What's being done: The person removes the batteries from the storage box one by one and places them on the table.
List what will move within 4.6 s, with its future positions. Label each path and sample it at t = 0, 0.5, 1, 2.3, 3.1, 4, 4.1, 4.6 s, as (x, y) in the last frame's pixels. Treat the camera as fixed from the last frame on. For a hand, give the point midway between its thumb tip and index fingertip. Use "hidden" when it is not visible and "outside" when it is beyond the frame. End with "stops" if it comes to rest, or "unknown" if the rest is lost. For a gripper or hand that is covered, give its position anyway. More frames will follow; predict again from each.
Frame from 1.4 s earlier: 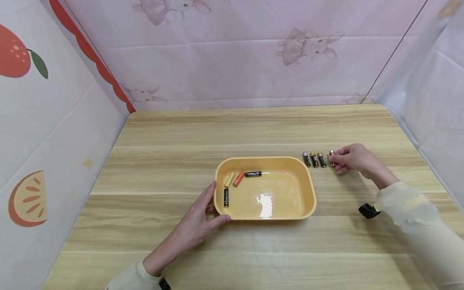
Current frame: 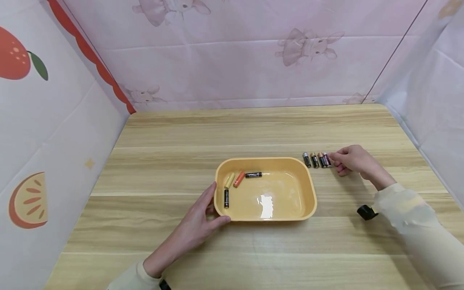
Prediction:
right hand: (326, 159) (322, 140) (291, 128) (238, 175) (234, 183) (237, 188) (237, 187) unknown

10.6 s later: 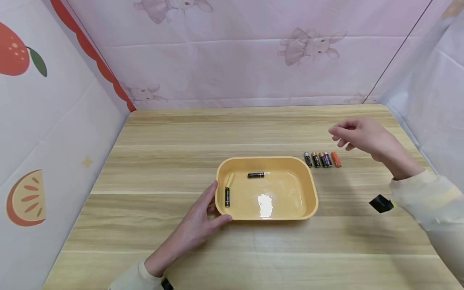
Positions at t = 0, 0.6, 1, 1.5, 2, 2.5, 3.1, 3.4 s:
yellow battery: (231, 179) (231, 179) (231, 179) (231, 179) (224, 185) (228, 178) (253, 158) (284, 138)
right hand: (325, 131) (269, 143) (243, 166) (226, 182) (220, 188) (224, 180) (250, 161) (278, 138)

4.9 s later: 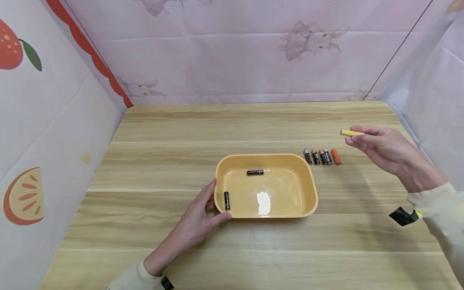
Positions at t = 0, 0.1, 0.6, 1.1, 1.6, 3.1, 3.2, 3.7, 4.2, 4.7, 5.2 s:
yellow battery: (352, 133) (353, 133) (356, 140) (347, 154) (344, 156) (346, 157) (347, 157) (347, 157) (349, 157) stops
right hand: (348, 134) (350, 135) (352, 142) (342, 156) (341, 158) (342, 155) (342, 155) (342, 157) (345, 156) (347, 155) (350, 152)

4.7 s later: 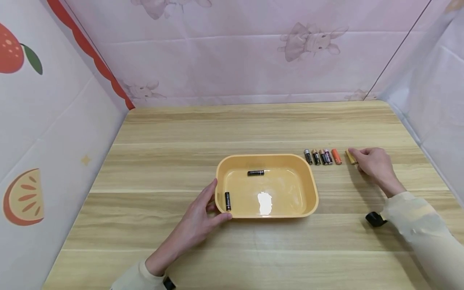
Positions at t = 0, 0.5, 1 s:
right hand: (347, 155) (351, 152) (325, 133)

